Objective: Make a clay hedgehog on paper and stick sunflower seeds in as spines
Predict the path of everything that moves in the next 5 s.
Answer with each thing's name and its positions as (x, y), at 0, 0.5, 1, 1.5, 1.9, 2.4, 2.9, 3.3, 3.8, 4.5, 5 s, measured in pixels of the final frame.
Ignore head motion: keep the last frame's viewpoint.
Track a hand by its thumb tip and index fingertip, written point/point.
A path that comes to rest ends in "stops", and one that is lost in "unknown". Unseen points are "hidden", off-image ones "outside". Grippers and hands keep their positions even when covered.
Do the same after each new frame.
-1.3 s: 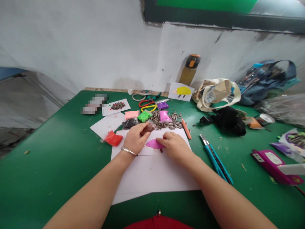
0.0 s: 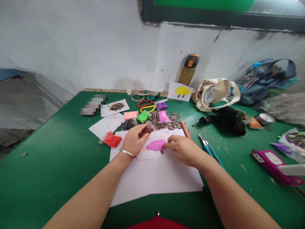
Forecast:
bag of brown clay: (147, 129) (148, 130) (148, 130) (148, 131) (156, 135) (157, 135) (160, 139) (159, 138) (158, 138) (147, 127) (146, 126)
small piece of brown clay: hidden hidden hidden hidden hidden hidden hidden hidden hidden (167, 134) (162, 140)
left hand: (148, 133)/(149, 125) (148, 134)/(149, 125) (148, 134)/(150, 125) (148, 134)/(149, 126) (154, 139)/(156, 129) (156, 141)/(159, 130) (157, 144)/(164, 134) (156, 141)/(160, 133) (155, 141)/(160, 134) (149, 131)/(149, 121) (162, 142)/(165, 140)
right hand: (174, 147)/(162, 149) (171, 148)/(158, 148) (158, 152)/(150, 150) (159, 149)/(149, 147) (167, 139)/(162, 132) (166, 139)/(163, 133) (165, 140)/(164, 140) (165, 142)/(159, 139) (166, 143)/(166, 145) (169, 136)/(168, 134) (163, 140)/(164, 138)

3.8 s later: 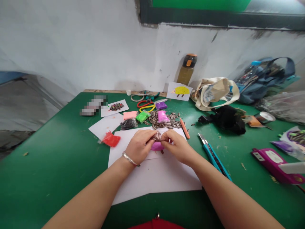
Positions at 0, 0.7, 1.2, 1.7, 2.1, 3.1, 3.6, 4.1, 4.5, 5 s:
bag of brown clay: (157, 137) (145, 126) stops
small piece of brown clay: hidden (166, 133) (161, 139) (158, 140) (158, 138) (159, 140) (154, 138) stops
left hand: (154, 140)/(159, 133) (148, 130)/(148, 121) (161, 140)/(163, 139) (159, 140)/(160, 144) (160, 138)/(159, 145) (160, 138)/(159, 142) (157, 136)/(155, 138) stops
right hand: (165, 142)/(165, 144) (167, 134)/(166, 133) (161, 138)/(163, 137) (161, 140)/(158, 141) (163, 140)/(157, 137) (162, 141)/(161, 141) (163, 150)/(164, 153) (163, 147)/(164, 152) (166, 147)/(169, 155) (167, 149)/(168, 155)

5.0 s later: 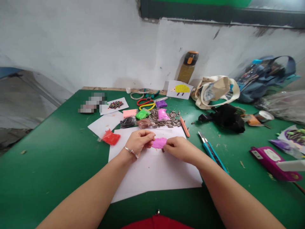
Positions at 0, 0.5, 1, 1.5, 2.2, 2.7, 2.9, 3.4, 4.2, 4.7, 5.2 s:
small piece of brown clay: (154, 137) (154, 137) (155, 137) (158, 138) (157, 146) hidden hidden hidden (156, 151) stops
left hand: (158, 135)/(154, 137) (157, 135)/(155, 137) (158, 135)/(154, 137) (160, 136)/(158, 143) (154, 139)/(154, 145) (152, 150)/(155, 155) (153, 151)/(155, 155) (153, 150)/(156, 155) (153, 153)/(155, 158) (153, 154)/(157, 156) (152, 153)/(157, 155)
right hand: (167, 147)/(169, 154) (166, 147)/(167, 152) (164, 147)/(168, 151) (161, 141)/(159, 142) (160, 145)/(160, 149) (160, 148)/(160, 153) (159, 150)/(159, 153) (159, 150)/(158, 154) (161, 152)/(159, 155) (163, 158)/(161, 159) (166, 158)/(158, 156)

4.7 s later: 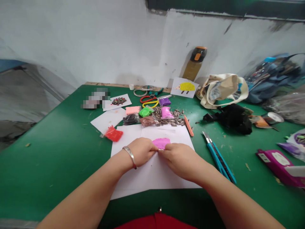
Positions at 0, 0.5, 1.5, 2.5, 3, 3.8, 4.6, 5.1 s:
right hand: (166, 157)/(163, 158) (169, 157)/(161, 154) (169, 160)/(159, 152) (170, 158)/(157, 151) (173, 158)/(157, 149) (173, 157)/(159, 148) (178, 157)/(164, 149) (178, 160)/(167, 151)

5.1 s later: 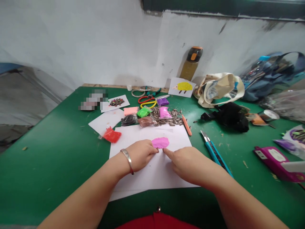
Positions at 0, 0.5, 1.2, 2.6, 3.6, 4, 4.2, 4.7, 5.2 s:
left hand: (156, 154)/(159, 157) (156, 153)/(158, 158) (154, 150)/(157, 153) (155, 152)/(158, 154) (155, 152)/(157, 154) (155, 151)/(156, 156) (154, 152)/(157, 156) (147, 144)/(149, 147) (148, 144)/(150, 148)
right hand: (176, 160)/(165, 151) (175, 162)/(161, 153) (173, 164)/(156, 153) (175, 159)/(165, 150) (172, 150)/(161, 140) (176, 150)/(166, 139) (176, 150)/(166, 139) (172, 150)/(160, 142) (165, 153)/(152, 143)

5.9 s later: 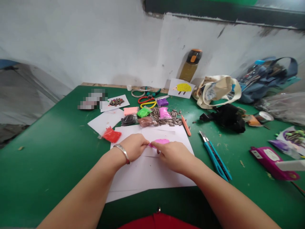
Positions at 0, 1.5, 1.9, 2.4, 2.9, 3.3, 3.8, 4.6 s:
bag of brown clay: (145, 121) (145, 121) (145, 121) (145, 121) (148, 121) (148, 121) (162, 125) (162, 126)
left hand: (148, 145)/(150, 149) (146, 146)/(150, 149) (147, 145)/(150, 149) (147, 145)/(151, 149) (147, 127)/(148, 120) (145, 124)/(148, 118) (155, 130)/(160, 123) (155, 132)/(162, 125)
right hand: (163, 152)/(152, 144) (164, 154)/(153, 149) (164, 154)/(154, 149) (163, 150)/(155, 147) (166, 143)/(166, 148) (168, 138)/(164, 141) (168, 132)/(168, 128) (168, 133)/(168, 130)

